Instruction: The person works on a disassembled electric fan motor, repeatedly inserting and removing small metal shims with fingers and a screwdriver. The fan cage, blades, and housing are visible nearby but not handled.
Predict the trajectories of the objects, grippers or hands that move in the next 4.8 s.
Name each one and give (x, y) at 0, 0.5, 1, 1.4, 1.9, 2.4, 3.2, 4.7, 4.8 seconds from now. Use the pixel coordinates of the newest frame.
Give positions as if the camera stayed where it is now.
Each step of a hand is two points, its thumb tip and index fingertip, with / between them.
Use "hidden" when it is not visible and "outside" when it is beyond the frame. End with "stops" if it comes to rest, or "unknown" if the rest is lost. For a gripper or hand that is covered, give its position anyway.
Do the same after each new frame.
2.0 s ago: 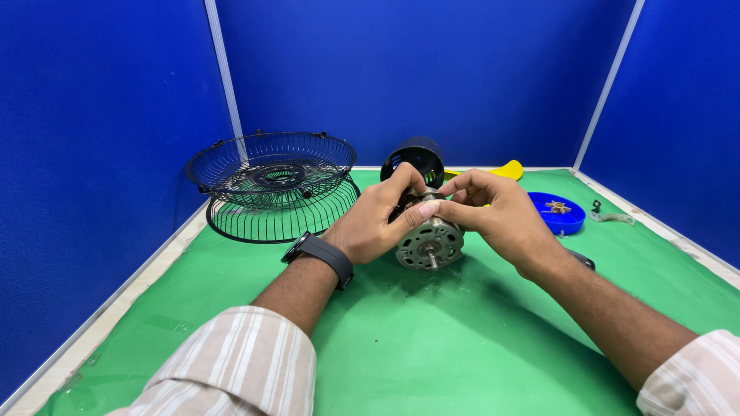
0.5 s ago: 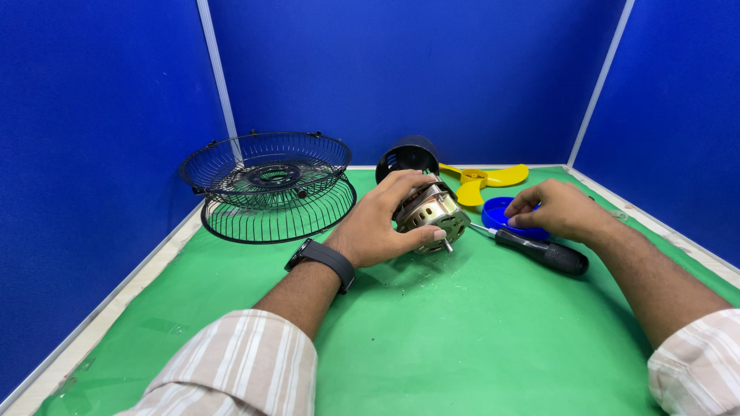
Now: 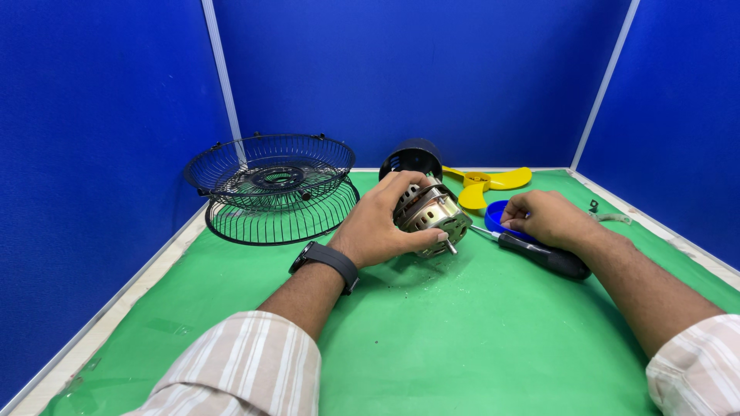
metal fan motor: (432, 218) (418, 207) (426, 214) (429, 215) stops
small metal screw: hidden (486, 188) (444, 185) (440, 191) (442, 192) (441, 193) (439, 191) (442, 193) (444, 192)
left hand: (445, 239)/(429, 181) (440, 206)/(396, 185) (446, 219)/(414, 184) (464, 235)/(416, 193) (466, 231)/(417, 195) stops
right hand: (508, 226)/(506, 221) (492, 189)/(497, 187) (452, 185)/(450, 184) (451, 190)/(449, 190) (452, 192)/(450, 189) (449, 192)/(448, 194) (447, 192)/(445, 195) (451, 192)/(450, 198) (454, 192)/(452, 198)

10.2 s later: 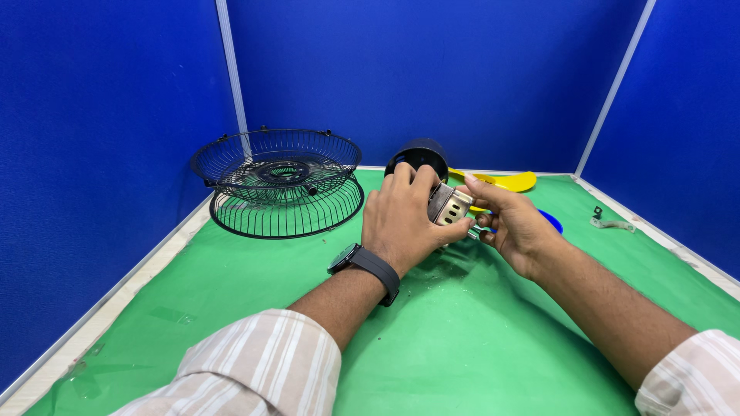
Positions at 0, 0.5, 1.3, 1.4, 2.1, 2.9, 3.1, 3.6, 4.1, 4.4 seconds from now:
metal fan motor: (447, 209) (431, 206) (433, 205) (432, 205) (442, 218) (434, 224) (434, 225) (436, 226) (427, 224) (429, 226)
black-handled screwdriver: hidden (543, 256) (561, 264) (558, 265) (566, 262) (577, 258) stops
small metal screw: hidden hidden hidden hidden (455, 183) (449, 191) (452, 191) (452, 192) (439, 189) (442, 190)
left hand: (467, 224)/(431, 187) (454, 208)/(411, 185) (457, 212)/(412, 184) (464, 215)/(411, 186) (442, 192)/(427, 188) (444, 232)/(434, 178) (445, 238)/(442, 186) (448, 237)/(448, 185) (432, 231)/(430, 187) (433, 234)/(434, 190)
right hand: (468, 181)/(460, 191) (487, 222)/(487, 221) (506, 242)/(505, 236) (505, 242)/(503, 238) (461, 181)/(455, 185) (456, 190)/(451, 192) (457, 193)/(456, 192) (460, 193)/(454, 200) (454, 192)/(440, 187) (452, 194)/(441, 187)

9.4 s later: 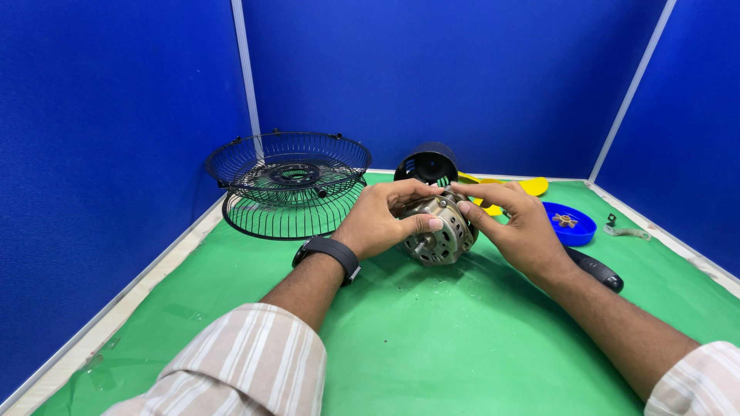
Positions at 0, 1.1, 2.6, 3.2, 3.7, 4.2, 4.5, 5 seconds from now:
small metal screw: (449, 191) (451, 193) (451, 191) (448, 192) (461, 195) (460, 197) (464, 194) (467, 199)
left hand: (440, 225)/(440, 193) (442, 226)/(443, 195) (440, 225)/(441, 194) (440, 226)/(441, 195) (452, 242)/(447, 198) (451, 243)/(450, 201) (451, 243)/(450, 200) (455, 252)/(452, 198)
right hand: (462, 210)/(456, 182) (465, 212)/(458, 192) (463, 213)/(458, 184) (464, 208)/(455, 194) (471, 194)/(462, 198) (471, 199)/(464, 202) (475, 194)/(463, 196) (475, 198)/(467, 206)

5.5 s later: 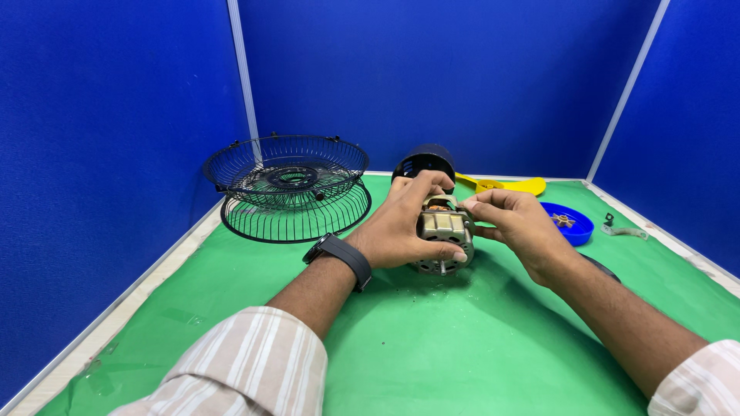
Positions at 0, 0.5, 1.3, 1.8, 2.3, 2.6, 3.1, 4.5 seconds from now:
left hand: (460, 262)/(449, 188) (448, 262)/(446, 199) (442, 262)/(438, 206) (442, 254)/(445, 202) stops
right hand: (471, 203)/(463, 209) (468, 204)/(466, 208) (479, 202)/(470, 200) (459, 208)/(448, 199) (452, 213)/(449, 199) (454, 210)/(456, 199) stops

